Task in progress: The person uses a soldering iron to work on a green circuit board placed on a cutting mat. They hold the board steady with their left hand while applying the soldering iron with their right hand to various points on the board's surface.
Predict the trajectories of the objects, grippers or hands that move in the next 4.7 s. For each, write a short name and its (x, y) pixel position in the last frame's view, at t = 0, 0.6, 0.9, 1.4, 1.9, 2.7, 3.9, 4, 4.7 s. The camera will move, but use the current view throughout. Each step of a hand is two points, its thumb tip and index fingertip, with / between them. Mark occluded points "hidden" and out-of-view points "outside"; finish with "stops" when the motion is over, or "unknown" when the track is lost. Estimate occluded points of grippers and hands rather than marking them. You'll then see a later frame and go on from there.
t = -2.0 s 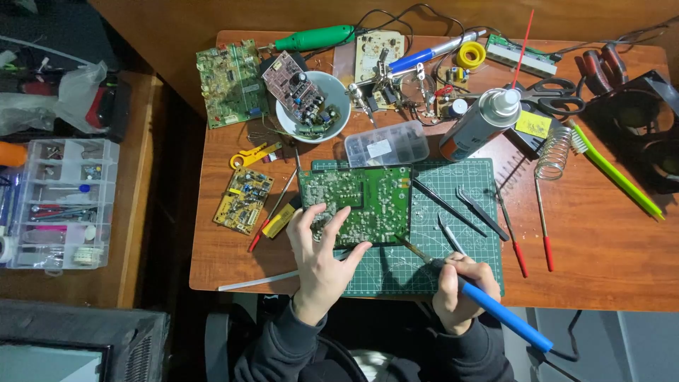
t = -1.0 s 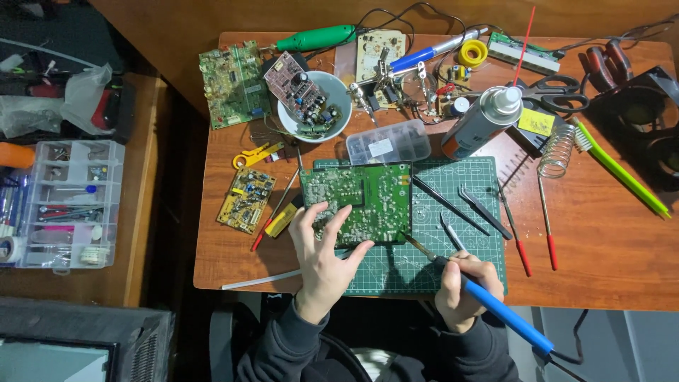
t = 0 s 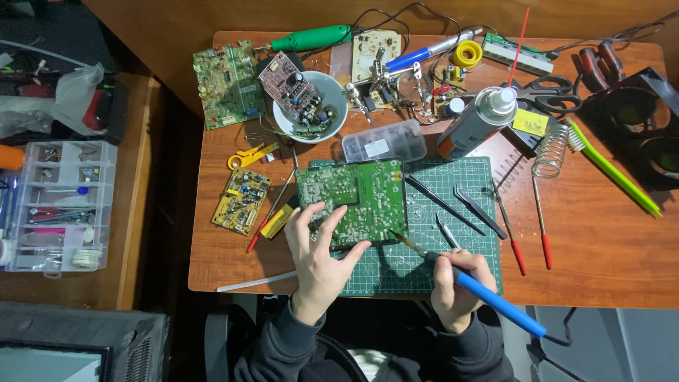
right hand: (444, 257)/(446, 263) (450, 265)/(450, 268) (442, 267)/(442, 265) (447, 267)/(447, 265) (442, 268)/(443, 266) (448, 267)/(448, 266) stops

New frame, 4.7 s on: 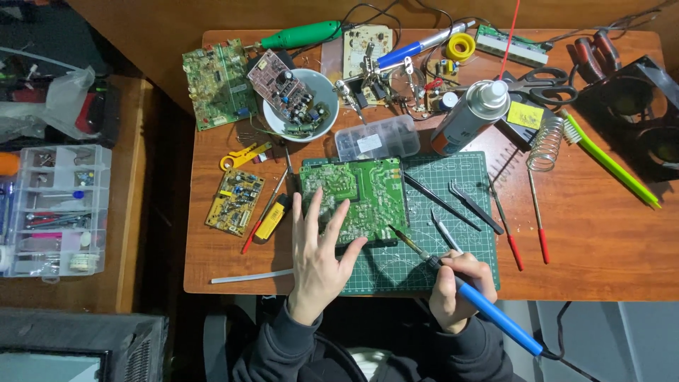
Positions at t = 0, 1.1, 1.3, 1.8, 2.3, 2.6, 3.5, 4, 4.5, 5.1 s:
blue-handled soldering iron: (466, 290) (453, 288) (445, 288) (433, 289) (434, 286) (432, 286) (431, 284) (428, 284) (428, 283) (433, 281)
right hand: (446, 268)/(446, 265) (431, 266)/(436, 260) (422, 264)/(426, 257) (408, 260)/(412, 262) (407, 259)/(411, 260) (405, 260)/(409, 260) (406, 257)/(409, 257) (403, 257)/(407, 258) (405, 255)/(408, 256) (411, 255)/(414, 254)

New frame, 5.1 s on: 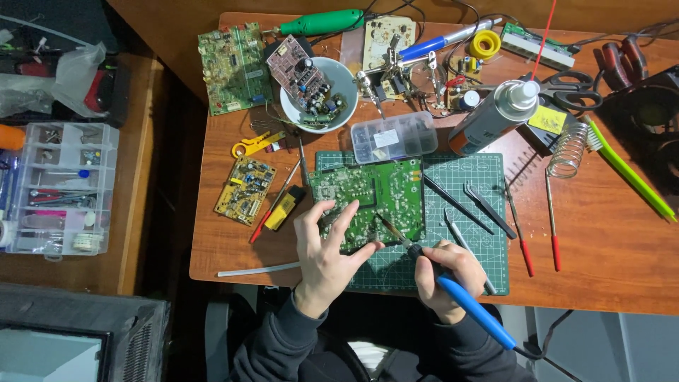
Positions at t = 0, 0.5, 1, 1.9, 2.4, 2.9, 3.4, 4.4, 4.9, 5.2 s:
blue-handled soldering iron: (447, 283) (453, 284) (460, 278) (472, 282) (473, 284) (476, 286) (476, 288) (471, 285) (454, 279) (454, 280)
left hand: (378, 238)/(355, 205) (377, 241)/(353, 203) (375, 240)/(343, 196) (390, 194)/(365, 160) (407, 190)/(379, 158) (404, 189)/(370, 161) (396, 189)/(368, 159) (371, 247)/(357, 230) (366, 238)/(356, 222) (368, 240)/(360, 224)
right hand: (425, 256)/(428, 255) (433, 257)/(436, 254) (442, 261)/(446, 250) (459, 260)/(455, 253) (463, 261)/(456, 255) (466, 263)/(461, 257) (466, 266)/(462, 257) (456, 261)/(456, 257) (435, 253)/(437, 255) (434, 252)/(436, 254)

